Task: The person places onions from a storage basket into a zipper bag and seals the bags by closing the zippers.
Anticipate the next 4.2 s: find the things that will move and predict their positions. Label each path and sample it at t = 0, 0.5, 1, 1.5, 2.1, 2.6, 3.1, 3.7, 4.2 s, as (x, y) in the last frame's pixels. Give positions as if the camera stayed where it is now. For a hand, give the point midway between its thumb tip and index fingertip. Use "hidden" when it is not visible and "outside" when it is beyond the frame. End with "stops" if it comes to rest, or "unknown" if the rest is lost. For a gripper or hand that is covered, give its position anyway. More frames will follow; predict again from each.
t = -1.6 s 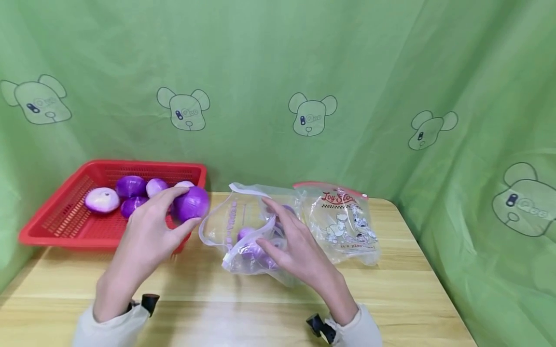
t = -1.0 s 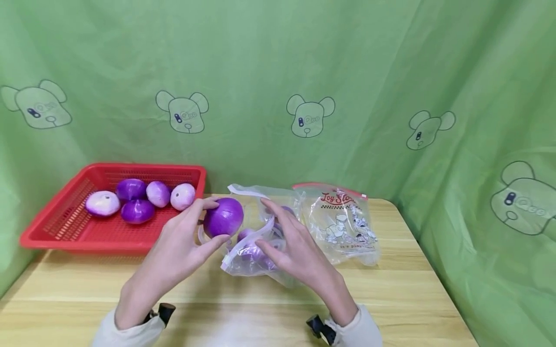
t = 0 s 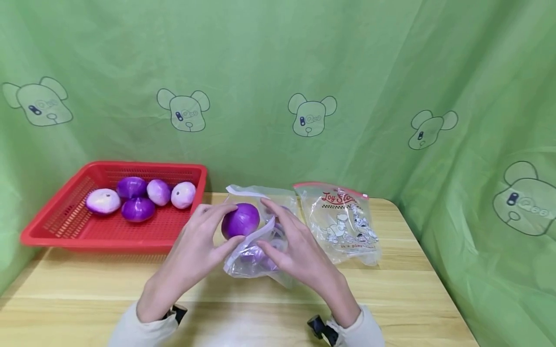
dark purple onion: (241, 222) (261, 216) stops
pale purple and white onion: (183, 195) (183, 195) (183, 195) (183, 195) (183, 195) (188, 195) (192, 195) (187, 207) (185, 206)
left hand: (256, 221) (258, 226) (228, 210) (199, 200) (188, 203) (196, 195) (205, 196) (200, 207) (196, 203)

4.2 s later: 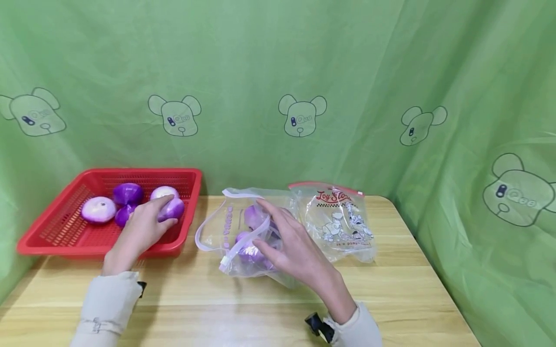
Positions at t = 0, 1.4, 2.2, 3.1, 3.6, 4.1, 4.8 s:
pale purple and white onion: (172, 209) (174, 204) (197, 215) (216, 222) (224, 225) (227, 228) (221, 234)
left hand: (190, 207) (189, 208) (212, 217) (231, 224) (239, 225) (244, 228) (234, 223)

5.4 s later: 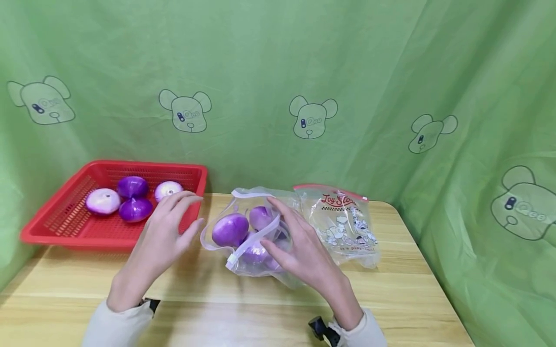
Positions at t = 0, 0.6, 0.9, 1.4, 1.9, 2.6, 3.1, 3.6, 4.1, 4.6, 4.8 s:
deep violet onion: (135, 209) (135, 209) (135, 209) (135, 209) (146, 206) (145, 212) (155, 209) (171, 204) (175, 195) (198, 192) (214, 196)
left hand: (216, 210) (181, 203) (174, 203) (168, 202) (166, 201) (161, 207) (170, 202) (179, 201) (179, 197) (203, 199) (214, 203)

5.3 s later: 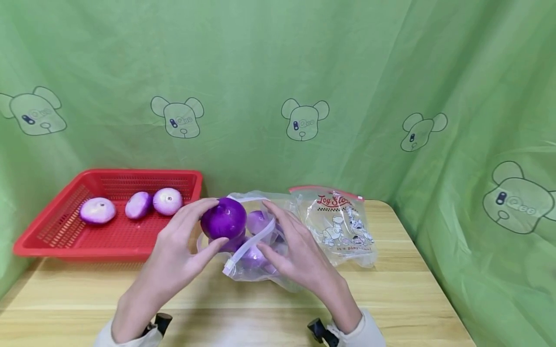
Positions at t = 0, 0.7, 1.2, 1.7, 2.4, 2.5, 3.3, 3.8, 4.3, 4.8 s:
pale purple and white onion: (229, 243) (229, 243) (225, 242) (228, 229) (243, 208) (243, 204) (264, 229) (257, 243) hidden hidden
deep violet onion: (223, 220) (234, 224) (267, 254) (275, 247) (272, 243) (271, 243) (230, 249) (235, 262) stops
clear zipper bag with white zipper: (254, 241) (253, 244) (252, 244) (256, 240) (261, 234) (260, 230) (239, 229) (243, 237) (239, 247) (240, 248)
left hand: (237, 221) (248, 227) (252, 231) (238, 222) (245, 235) (240, 228) (189, 196) (205, 206) (205, 209) (210, 211)
right hand: (276, 223) (271, 227) (270, 227) (281, 217) (295, 205) (298, 205) (309, 205) (295, 206) (221, 210) (219, 208)

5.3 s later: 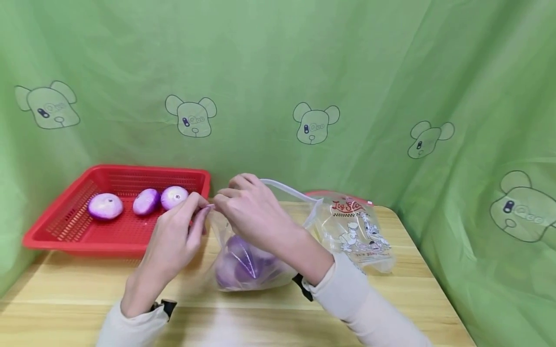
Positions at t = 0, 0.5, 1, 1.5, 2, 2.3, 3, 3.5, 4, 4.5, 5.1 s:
pale purple and white onion: hidden hidden hidden hidden (266, 237) (265, 235) (263, 233) (256, 232) (263, 232) (267, 223) (257, 209)
deep violet onion: (247, 265) (246, 266) (245, 266) (249, 267) (250, 266) (249, 264) (248, 261) (241, 260) (247, 257) (253, 250) (254, 235)
clear zipper bag with white zipper: (252, 249) (249, 246) (248, 245) (250, 244) (250, 241) (249, 240) (248, 237) (246, 236) (253, 234) (259, 228) (250, 225)
left hand: (222, 210) (216, 208) (221, 208) (220, 207) (217, 206) (214, 204) (208, 203) (202, 200) (203, 201) (218, 192) (245, 219)
right hand: (230, 208) (244, 206) (239, 208) (246, 206) (263, 201) (271, 201) (295, 201) (313, 200) (321, 200) (326, 191) (334, 202)

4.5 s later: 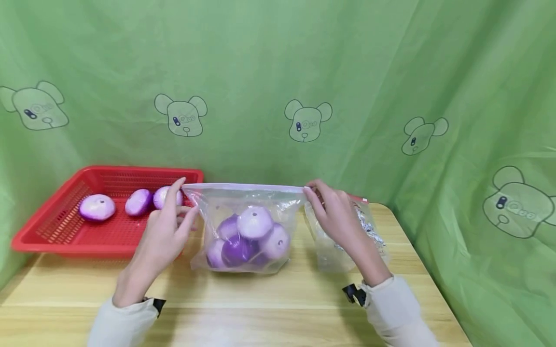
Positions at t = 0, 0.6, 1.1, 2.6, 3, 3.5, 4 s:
pale purple and white onion: (255, 223) (247, 209) (257, 206) hidden (332, 213) stops
deep violet onion: (239, 251) (242, 235) (248, 228) hidden (329, 229) stops
clear zipper bag with white zipper: (245, 228) (239, 225) (249, 223) (341, 232) (327, 229) stops
cartoon-printed zipper bag with pink zipper: (349, 235) (349, 235) (346, 231) (302, 202) (257, 205) (241, 222) (245, 224)
left hand: (207, 192) (237, 218) (243, 216) (292, 221) (213, 202) (222, 215) (249, 222)
right hand: (317, 189) (327, 200) (337, 228) (295, 226) (271, 232) (259, 245) (273, 211)

